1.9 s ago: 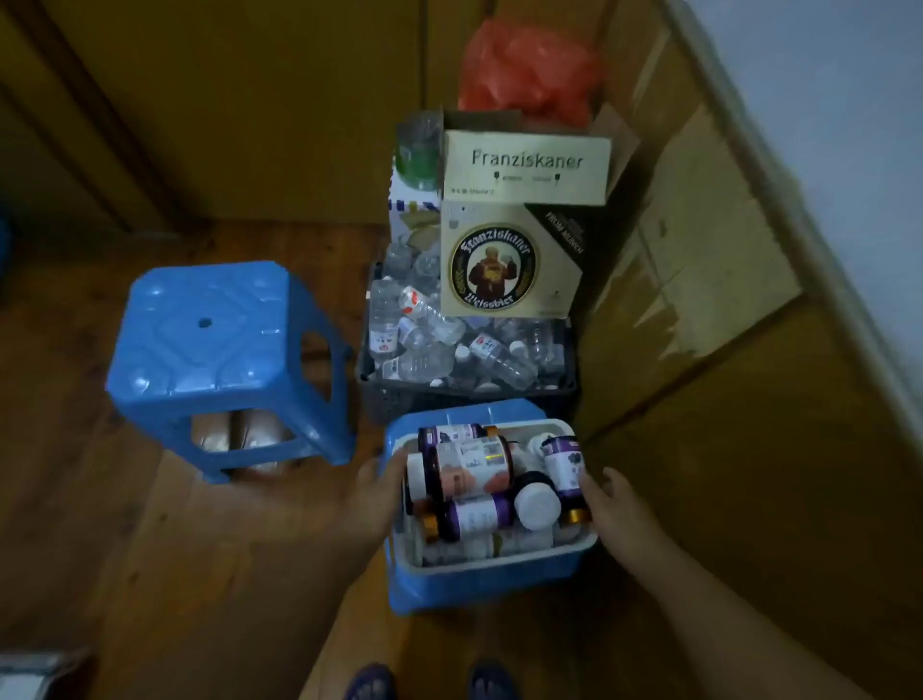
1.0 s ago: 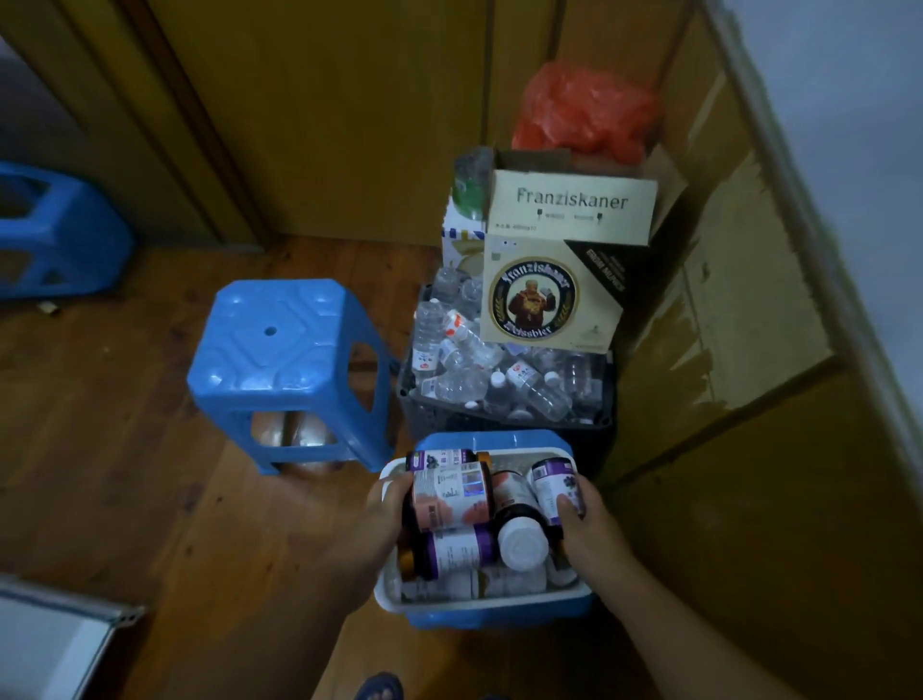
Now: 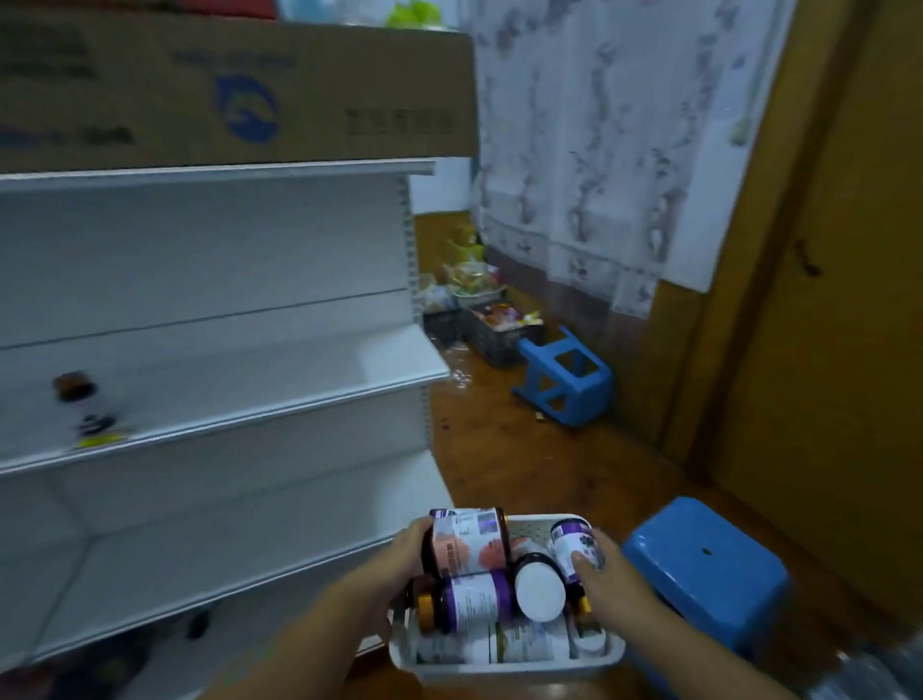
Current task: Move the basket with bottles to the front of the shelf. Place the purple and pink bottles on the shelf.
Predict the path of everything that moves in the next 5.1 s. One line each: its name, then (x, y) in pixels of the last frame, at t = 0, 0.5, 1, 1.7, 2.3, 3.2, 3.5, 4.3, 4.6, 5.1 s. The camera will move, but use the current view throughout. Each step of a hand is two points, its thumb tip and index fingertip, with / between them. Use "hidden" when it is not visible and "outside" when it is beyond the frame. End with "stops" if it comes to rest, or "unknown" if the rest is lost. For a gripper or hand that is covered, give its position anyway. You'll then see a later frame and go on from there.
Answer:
white plastic basket: (505, 606) (213, 605) (60, 604) outside outside (1, 633) (16, 616) stops
pink-label bottle with white cap: (467, 541) (160, 540) outside outside outside outside outside outside outside outside
purple bottle with gold cap: (469, 600) (155, 601) outside outside outside outside outside outside outside outside
pink-label bottle with white cap: (535, 577) (211, 560) (54, 557) outside outside hidden hidden outside stops
purple bottle with gold cap: (459, 512) (225, 527) outside outside outside outside stops
purple bottle with gold cap: (575, 556) (270, 528) (108, 521) outside (22, 580) (45, 580) stops
white bottle with gold-marked label: (453, 647) (146, 652) outside outside hidden hidden hidden hidden hidden hidden
white bottle with gold-marked label: (532, 641) (198, 622) (49, 605) outside outside outside outside hidden hidden hidden
left hand: (435, 515)/(453, 555) (94, 530)/(118, 574) outside outside outside outside outside outside outside outside
right hand: (572, 553)/(579, 530) (267, 518)/(284, 499) (110, 516)/(132, 497) outside (14, 580)/(50, 560) outside outside outside outside outside

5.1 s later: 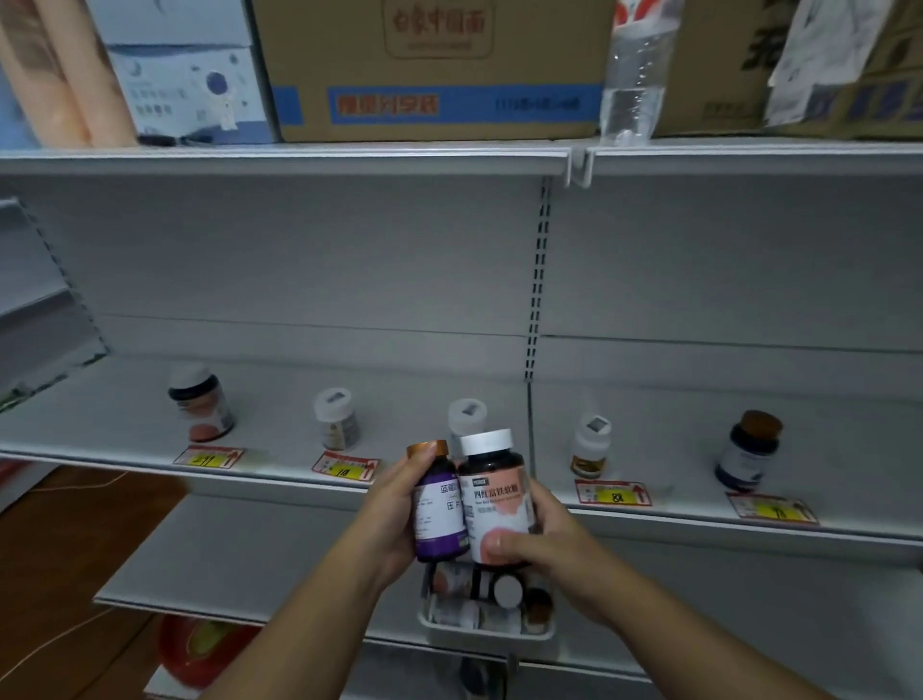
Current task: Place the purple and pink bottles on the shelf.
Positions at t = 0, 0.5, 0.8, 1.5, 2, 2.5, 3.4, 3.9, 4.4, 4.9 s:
pink-label bottle with white cap: (496, 498) (442, 480) (311, 453) (242, 403) stops
purple bottle with gold cap: (437, 504) (384, 488) (249, 470) (123, 416) (380, 352) (777, 394) (801, 452) stops
left hand: (447, 453)/(455, 457) (388, 436)/(399, 438) (245, 424)/(261, 426) (106, 375)/(144, 376) (374, 308)/(404, 309) (795, 354)/(796, 348) (826, 433)/(798, 389) (585, 367)/(573, 322) (417, 556)/(437, 506) (458, 576)/(462, 534)
right hand: (480, 549)/(482, 489) (439, 489)/(428, 466) (293, 465)/(305, 438) (205, 414)/(267, 382) (374, 462)/(408, 413) (745, 505)/(769, 469) (848, 530)/(870, 491) (599, 488)/(598, 414) (464, 612)/(458, 540) (510, 628)/(509, 575)

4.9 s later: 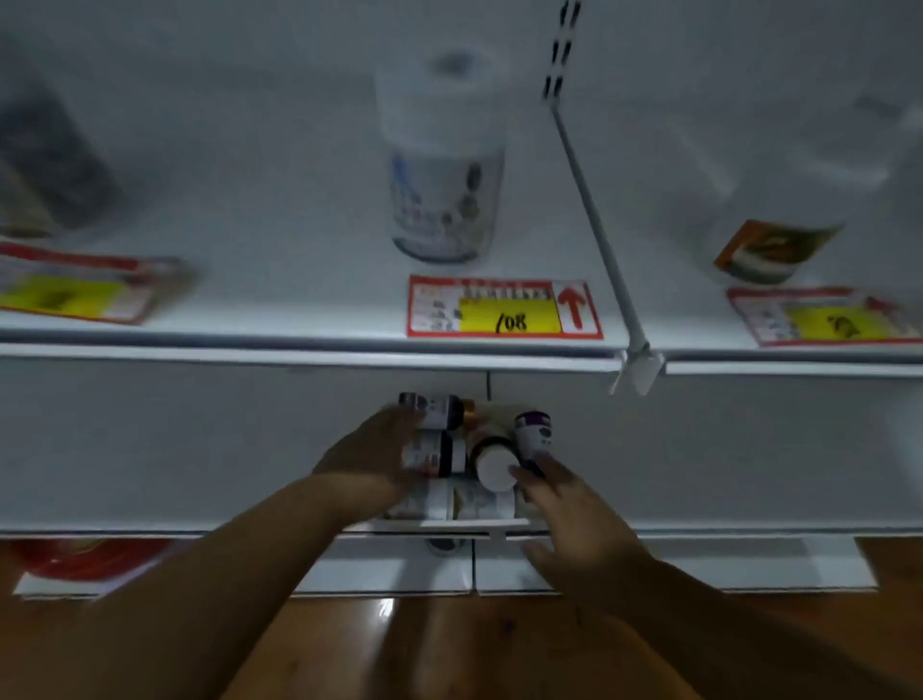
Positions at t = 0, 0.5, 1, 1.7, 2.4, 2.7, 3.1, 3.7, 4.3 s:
pink-label bottle with white cap: (492, 456) (495, 450) outside hidden outside outside outside outside outside
purple bottle with gold cap: (436, 411) (439, 411) (441, 575) hidden hidden hidden hidden (65, 4) outside
left hand: (422, 462)/(423, 397) (436, 430)/(423, 402) (512, 686)/(473, 561) unknown
right hand: (512, 533)/(506, 454) (479, 469)/(493, 419) (572, 696)/(574, 580) unknown

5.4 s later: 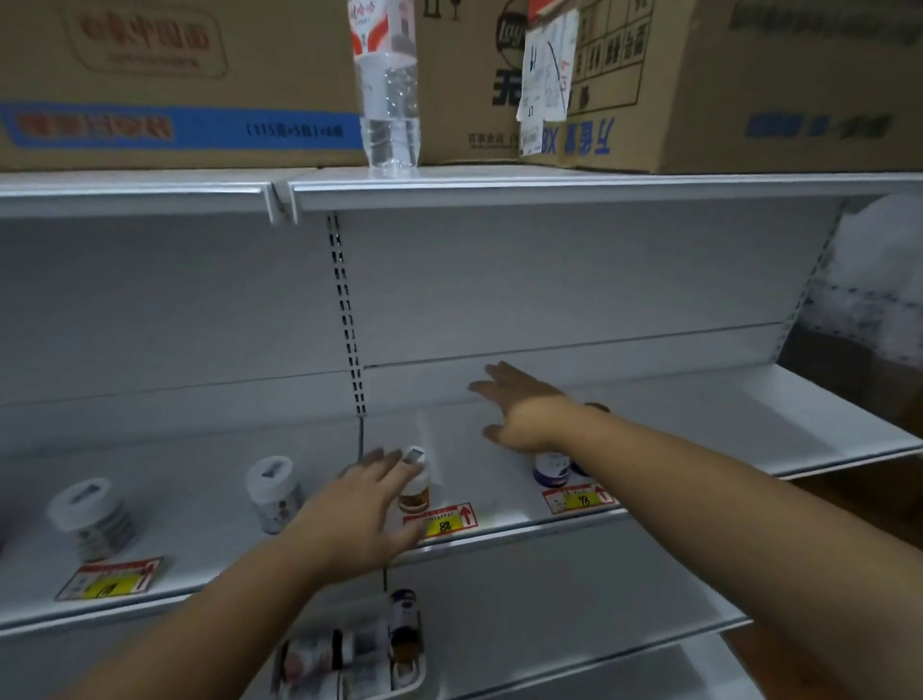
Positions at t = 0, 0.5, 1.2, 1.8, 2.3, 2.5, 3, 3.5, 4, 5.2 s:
pink-label bottle with white cap: (317, 654) (317, 654) (317, 654) (322, 637) (271, 672) outside (197, 645) (382, 537) (489, 455) (371, 439)
purple bottle with gold cap: (405, 623) (405, 623) (405, 623) (390, 612) (340, 673) outside (282, 664) (453, 556) (618, 355) hidden
left hand: (428, 518)/(424, 449) (304, 676)/(326, 612) (299, 676)/(300, 642) (330, 651)/(313, 620) (284, 682)/(287, 667) outside (181, 674)/(238, 629) (376, 553)/(401, 521) (511, 469)/(493, 453) (392, 443)/(358, 427)
right hand: (482, 429)/(471, 377) (345, 678)/(340, 649) (368, 675)/(370, 627) (380, 640)/(390, 597) (348, 690)/(349, 652) outside/(329, 688) (288, 610)/(282, 580) (440, 494)/(437, 477) (627, 314)/(627, 313) (362, 392)/(345, 377)

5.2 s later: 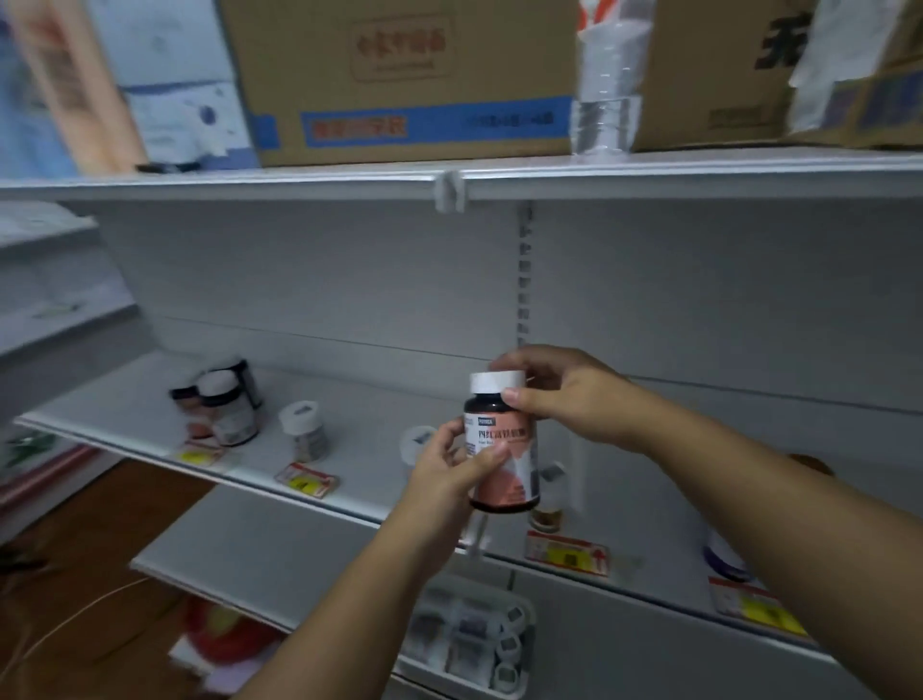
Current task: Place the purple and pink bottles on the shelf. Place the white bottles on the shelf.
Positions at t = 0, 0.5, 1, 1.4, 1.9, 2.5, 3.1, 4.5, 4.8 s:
pink-label bottle with white cap: (500, 442) (245, 400) (279, 376) (265, 380) stops
white bottle with gold-marked label: (422, 643) (422, 643) (422, 643) (422, 643) (422, 643) (422, 643) (422, 643) (310, 603) (285, 564)
white bottle with gold-marked label: (461, 657) (461, 657) (461, 657) (461, 657) (461, 657) (461, 657) (461, 657) (368, 620) (340, 566)
left hand: (517, 454)/(494, 425) (202, 434)/(198, 414) (184, 453)/(192, 433) (188, 429)/(195, 399) (253, 446)/(254, 396) (339, 606)/(342, 542) (430, 648)/(439, 612) (303, 573)/(343, 575) (279, 533)/(319, 516)
right hand: (500, 392)/(488, 372) (218, 351)/(225, 351) (246, 357)/(263, 348) (238, 367)/(258, 351) (272, 493)/(275, 442) outside/(360, 641) (483, 667)/(494, 627) (364, 599)/(382, 562) (335, 533)/(346, 508)

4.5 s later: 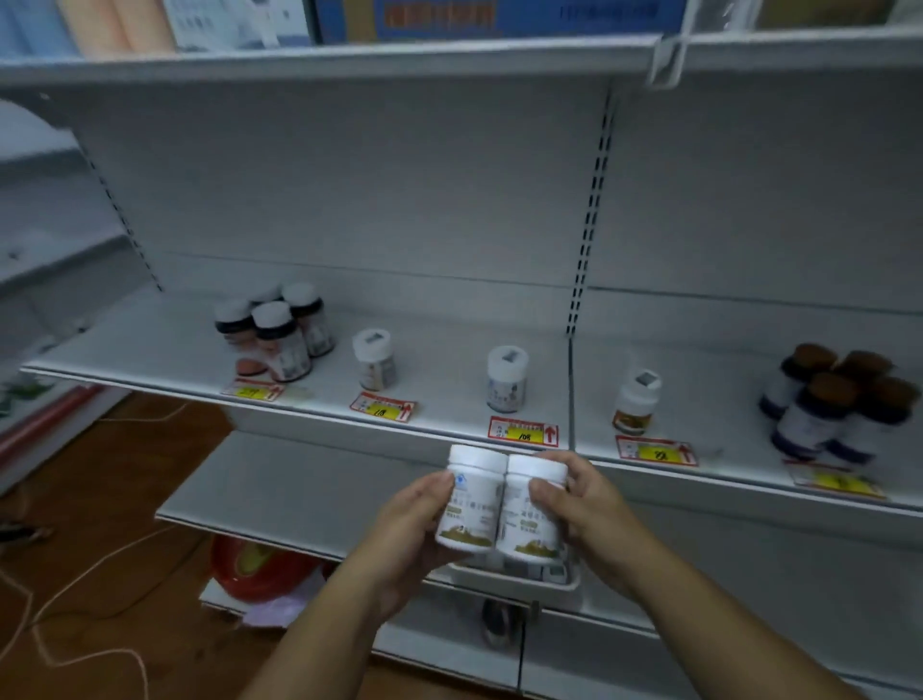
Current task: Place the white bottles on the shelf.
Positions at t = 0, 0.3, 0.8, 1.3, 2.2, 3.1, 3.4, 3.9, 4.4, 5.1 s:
white bottle with gold-marked label: (472, 499) (460, 462) (330, 317) (362, 291) hidden (390, 325) stops
white bottle with gold-marked label: (532, 508) (525, 455) (419, 362) (415, 359) stops
white bottle with gray-printed label: hidden hidden hidden hidden (477, 548) (477, 548) (477, 548) (477, 548) (482, 530) (470, 505)
white bottle with gold-marked label: hidden hidden hidden hidden (514, 552) (514, 552) (514, 552) (514, 552) (514, 547) (531, 513)
left hand: (456, 474)/(482, 477) (441, 436)/(466, 421) (330, 315)/(332, 297) (368, 293)/(364, 268) (417, 287)/(415, 258) (446, 501)/(437, 466) (482, 562)/(483, 527) (486, 554)/(494, 532) (481, 538)/(489, 510) (466, 485)/(496, 501)
right hand: (524, 491)/(521, 462) (520, 426)/(503, 409) (410, 350)/(430, 328) (399, 358)/(421, 332) (400, 350)/(419, 301) (502, 552)/(500, 499) (546, 563)/(544, 523) (533, 557)/(527, 539) (526, 550)/(523, 536) (545, 526)/(558, 482)

